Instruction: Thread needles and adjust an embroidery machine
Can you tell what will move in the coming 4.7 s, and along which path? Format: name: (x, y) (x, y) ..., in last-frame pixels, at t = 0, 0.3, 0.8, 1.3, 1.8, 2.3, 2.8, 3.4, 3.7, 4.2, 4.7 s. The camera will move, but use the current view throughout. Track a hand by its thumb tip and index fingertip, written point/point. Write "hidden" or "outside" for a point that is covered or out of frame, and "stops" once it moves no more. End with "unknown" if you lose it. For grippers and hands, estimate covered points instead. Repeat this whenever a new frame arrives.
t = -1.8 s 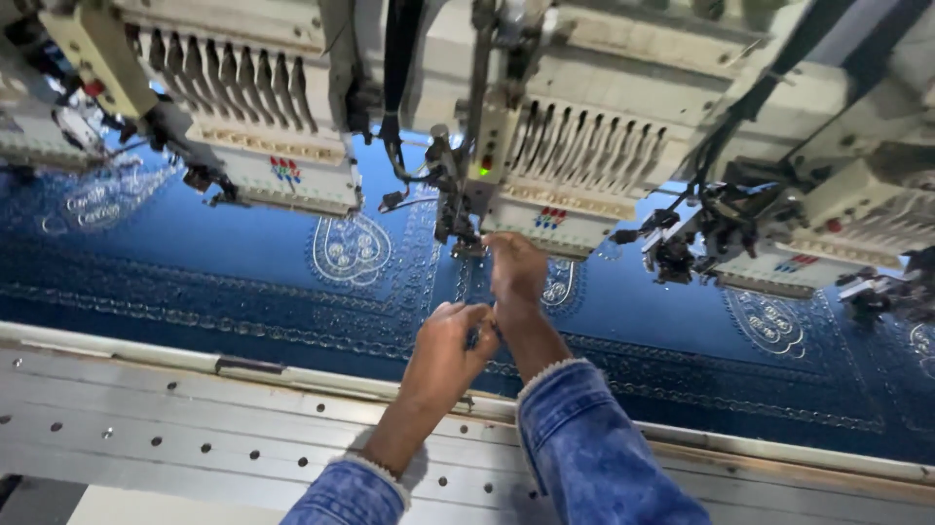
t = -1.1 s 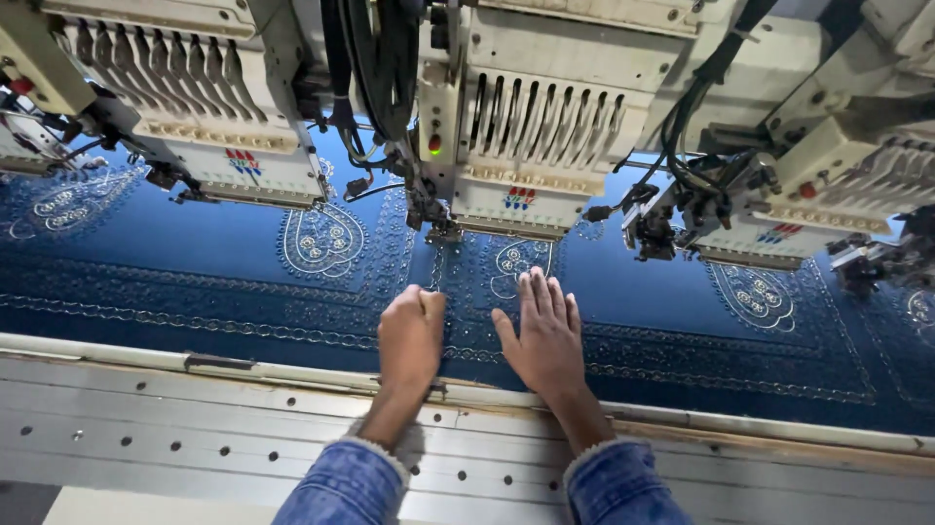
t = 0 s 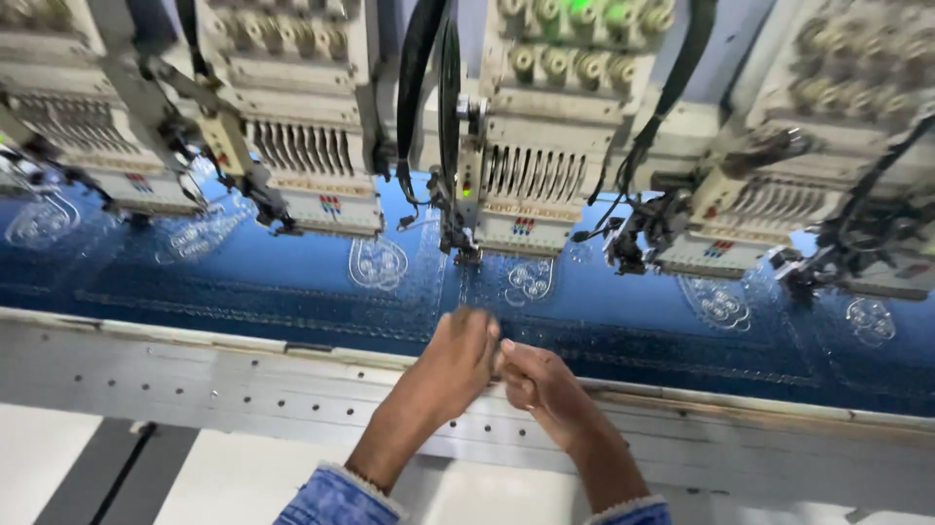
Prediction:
left hand: (492, 349)/(492, 334) (496, 346)/(500, 369) (506, 438)/(523, 450) outside outside outside outside outside unknown
right hand: (503, 345)/(514, 369) (518, 362)/(499, 383) (593, 510)/(572, 503) outside outside outside outside outside outside outside outside

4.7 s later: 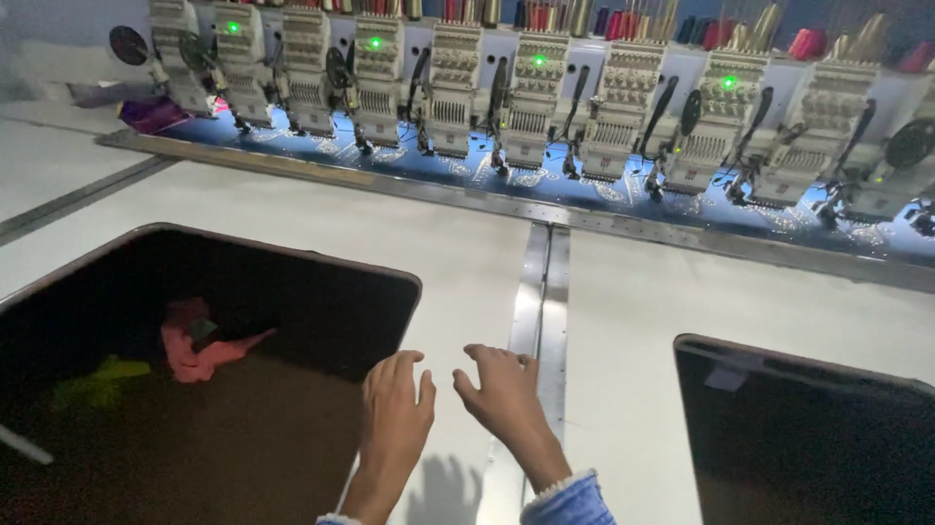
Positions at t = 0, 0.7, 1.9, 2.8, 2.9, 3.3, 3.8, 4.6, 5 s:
left hand: (427, 375)/(423, 361) (392, 295)/(393, 269) (446, 221)/(450, 211) (517, 207)/(520, 208) (518, 204)/(521, 204) (520, 202)/(523, 202) (519, 204)/(518, 211) (520, 216)/(523, 216) (515, 209)/(513, 207)
right hand: (456, 370)/(467, 350) (425, 299)/(438, 285) (463, 229)/(473, 231) (513, 230)/(521, 230) (508, 228)/(516, 228) (502, 226)/(512, 222) (500, 226)/(510, 222) (530, 206)/(526, 216) (532, 189)/(529, 190)

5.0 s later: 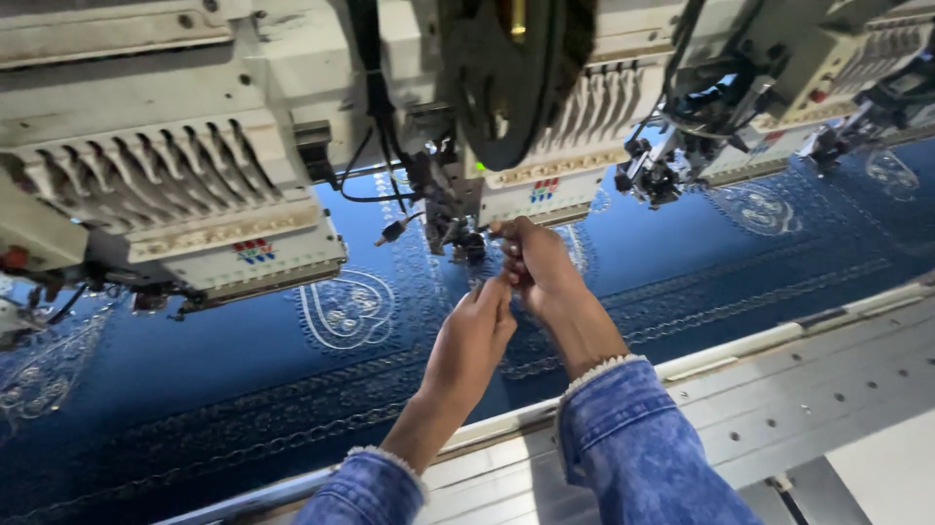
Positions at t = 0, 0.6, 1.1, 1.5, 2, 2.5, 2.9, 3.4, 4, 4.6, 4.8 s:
thin white embroidery thread: hidden hidden hidden hidden (565, 260) (553, 261) (552, 307) (568, 243) (573, 252) hidden hidden
left hand: (503, 310)/(500, 312) (498, 317)/(495, 319) (360, 352)/(363, 368) (406, 363)/(408, 361) (555, 291)/(558, 288) (536, 292)/(545, 291) (554, 300)/(566, 295) (577, 376)/(605, 366) (591, 340)/(593, 324) (368, 393)/(375, 417) (369, 396)/(381, 400)
right hand: (505, 227)/(499, 234) (501, 248)/(487, 244) (407, 374)/(414, 328) (488, 348)/(473, 334) (574, 239)/(596, 235) (557, 244)/(557, 245) (563, 348)/(547, 346) (576, 231)/(563, 242) (571, 222)/(571, 232) (450, 379)/(469, 343) (448, 386)/(462, 339)

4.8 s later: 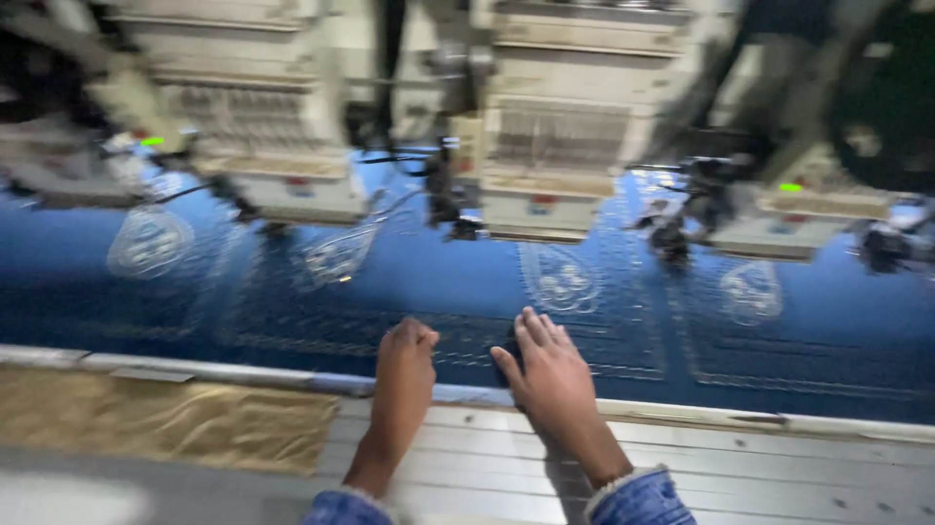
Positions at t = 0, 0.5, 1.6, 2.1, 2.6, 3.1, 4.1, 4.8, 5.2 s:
left hand: (425, 338)/(434, 345) (427, 321)/(432, 322) (427, 285)/(434, 289) (448, 269)/(442, 273) (457, 312)/(466, 315) (457, 275)/(462, 283) (368, 266)/(372, 279) (396, 222)/(399, 217) (401, 226)/(402, 227)
right hand: (495, 351)/(517, 318) (506, 338)/(517, 316) (472, 266)/(465, 270) (482, 263)/(474, 266) (478, 251)/(469, 249) (479, 219)/(474, 226) (394, 313)/(405, 283) (371, 297)/(395, 267) (374, 302)/(397, 266)

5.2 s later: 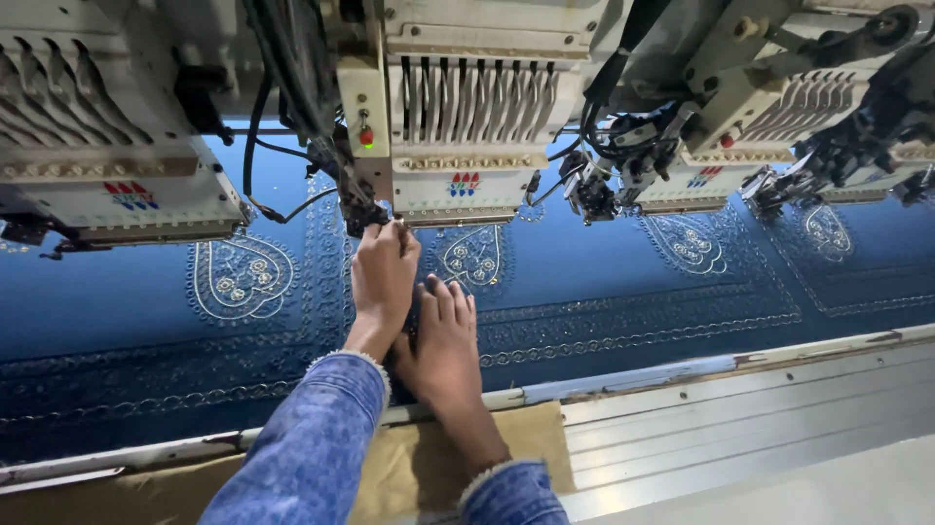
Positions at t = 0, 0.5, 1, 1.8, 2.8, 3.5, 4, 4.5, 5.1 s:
thin white embroidery thread: (405, 226) (406, 280) (398, 254) (420, 223) (421, 254) (425, 265) (401, 246) (416, 419) hidden
left hand: (406, 235)/(404, 234) (401, 286)/(402, 284) (395, 264)/(399, 256) (423, 228)/(426, 233) (409, 262)/(421, 260) (426, 324)/(436, 325) (401, 297)/(405, 288) (412, 491)/(419, 491) unknown
right hand: (403, 341)/(420, 288) (407, 343)/(413, 298) (423, 334)/(414, 306) (431, 327)/(417, 311) (433, 260)/(427, 254) (436, 235)/(418, 244) (414, 215)/(406, 226) (419, 390)/(404, 353) unknown

